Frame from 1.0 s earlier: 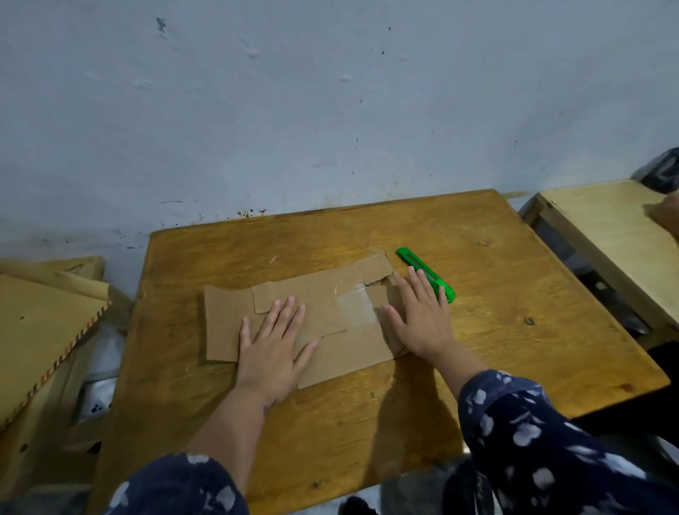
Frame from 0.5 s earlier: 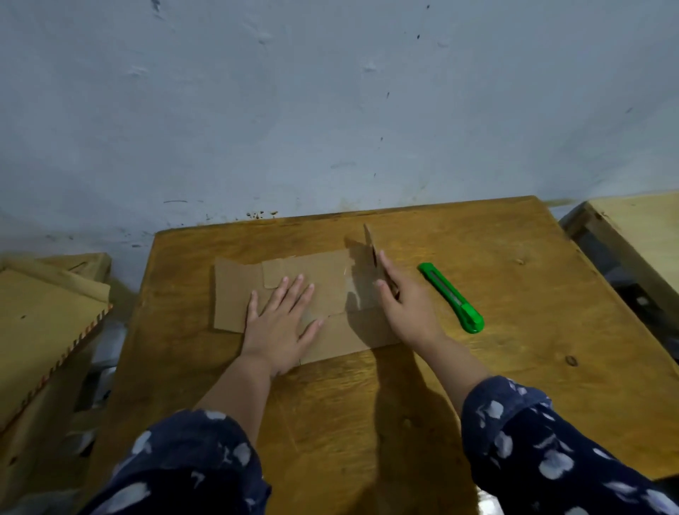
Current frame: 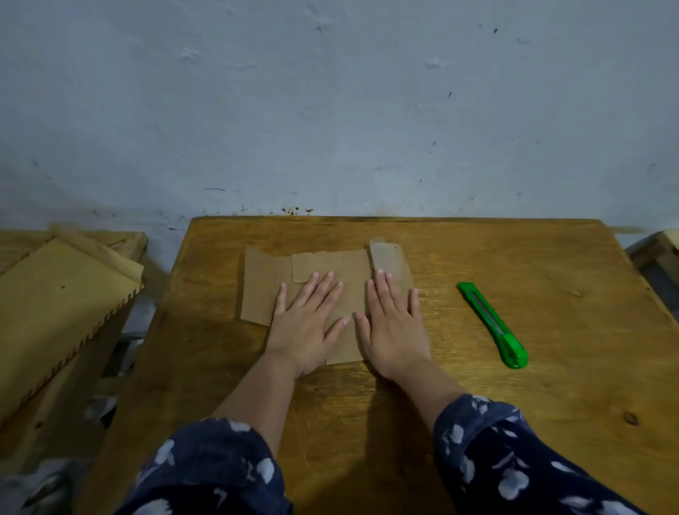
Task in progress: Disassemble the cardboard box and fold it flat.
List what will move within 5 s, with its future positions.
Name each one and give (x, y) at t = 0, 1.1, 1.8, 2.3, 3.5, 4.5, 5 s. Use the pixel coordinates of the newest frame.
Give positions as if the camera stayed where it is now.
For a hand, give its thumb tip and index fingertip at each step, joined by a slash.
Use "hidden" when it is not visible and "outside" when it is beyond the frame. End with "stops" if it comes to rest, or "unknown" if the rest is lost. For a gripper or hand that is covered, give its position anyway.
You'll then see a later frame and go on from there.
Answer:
flattened brown cardboard box: (342, 304) (298, 328) (337, 328) (341, 330) (340, 328) (335, 327) (445, 341)
left hand: (347, 314)/(342, 277) (230, 307)/(165, 273) (334, 320)/(331, 282) (342, 327)/(345, 293) (325, 319)/(324, 286) (321, 318)/(304, 282) (429, 339)/(420, 291)
right hand: (358, 311)/(372, 277) (327, 326)/(339, 294) (375, 322)/(375, 288) (358, 331)/(361, 295) (346, 341)/(352, 303) (367, 317)/(382, 292) (479, 344)/(507, 307)

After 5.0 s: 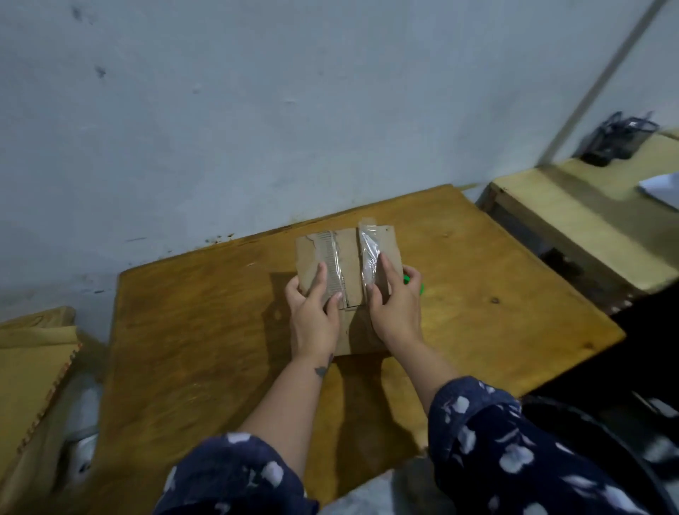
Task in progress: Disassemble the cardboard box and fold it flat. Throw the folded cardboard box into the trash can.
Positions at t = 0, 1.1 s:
flattened brown cardboard box: (351, 289) outside
left hand: (339, 291)/(323, 260) (555, 508)/(541, 481)
right hand: (374, 282)/(384, 251) outside

